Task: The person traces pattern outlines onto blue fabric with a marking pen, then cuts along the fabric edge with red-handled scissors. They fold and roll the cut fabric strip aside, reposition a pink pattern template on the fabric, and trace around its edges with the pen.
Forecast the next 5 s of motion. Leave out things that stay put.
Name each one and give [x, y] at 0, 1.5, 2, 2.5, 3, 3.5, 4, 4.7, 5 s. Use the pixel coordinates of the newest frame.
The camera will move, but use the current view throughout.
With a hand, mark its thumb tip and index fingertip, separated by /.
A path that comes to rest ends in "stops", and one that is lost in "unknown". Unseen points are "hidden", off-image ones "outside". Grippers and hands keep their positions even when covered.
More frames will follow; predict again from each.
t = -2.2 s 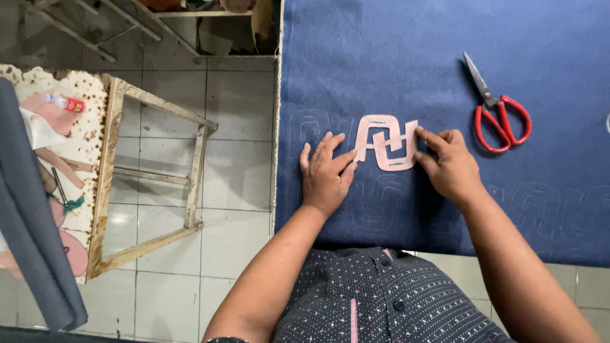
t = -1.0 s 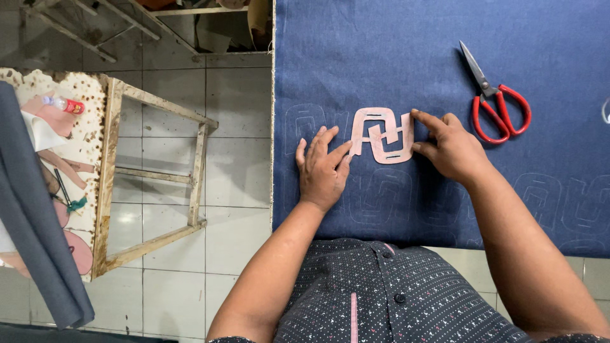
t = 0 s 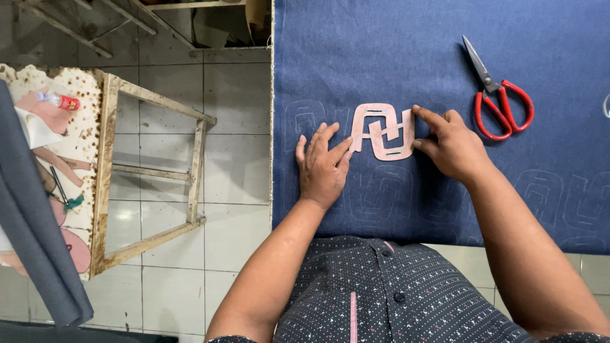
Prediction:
thin marking pen: hidden hidden hidden [366, 105] [407, 125] [414, 138] [400, 141] [394, 117] [373, 118]
right hand: [416, 147]/[417, 108] [354, 147]/[352, 145] [363, 110]/[364, 108] [369, 106]/[369, 104] [406, 127]/[407, 123] [414, 141]/[413, 137] [402, 145]/[403, 141] [396, 119]/[396, 115] [378, 121]/[375, 117]

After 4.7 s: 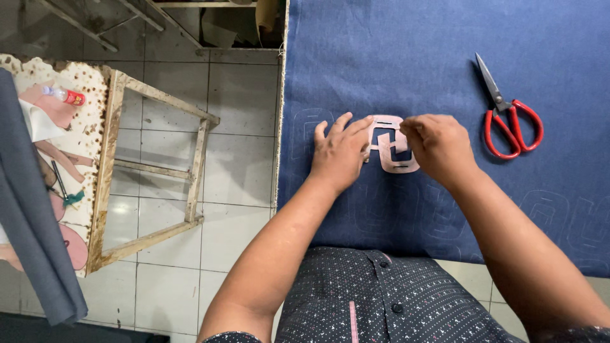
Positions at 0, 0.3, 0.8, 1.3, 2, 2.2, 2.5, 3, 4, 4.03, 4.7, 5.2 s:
thin marking pen: [402, 129] [381, 129] [377, 150] [375, 163] [386, 145] [386, 145] [385, 135] [399, 135] [425, 138] [425, 138] [426, 124] [428, 160]
left hand: [366, 150]/[367, 143] [363, 152]/[364, 149] [363, 153]/[362, 149] [365, 152]/[364, 149] [364, 153]/[363, 150] [364, 152]/[365, 148] [365, 152]/[369, 143] [368, 152]/[382, 141] [391, 166]/[388, 145] [391, 166]/[389, 144] [391, 165]/[402, 140] [390, 168]/[399, 141]
right hand: [405, 131]/[404, 127] [386, 132]/[384, 128] [386, 158]/[383, 152] [381, 168]/[378, 164] [391, 152]/[389, 145] [391, 149]/[391, 143] [390, 138]/[389, 133] [402, 139]/[403, 133] [424, 141]/[425, 135] [424, 141]/[426, 135] [427, 126]/[430, 121] [432, 165]/[432, 160]

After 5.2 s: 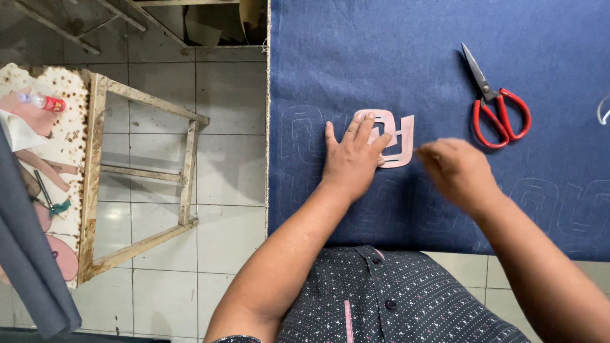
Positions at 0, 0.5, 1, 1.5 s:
thin marking pen: [417, 152] [395, 171] [379, 150] [405, 162]
left hand: [380, 161]/[388, 134] [378, 161]/[379, 137] [360, 148]/[374, 125] [375, 159]/[375, 133]
right hand: [422, 156]/[421, 151] [402, 177]/[400, 171] [381, 158]/[380, 154] [407, 166]/[409, 160]

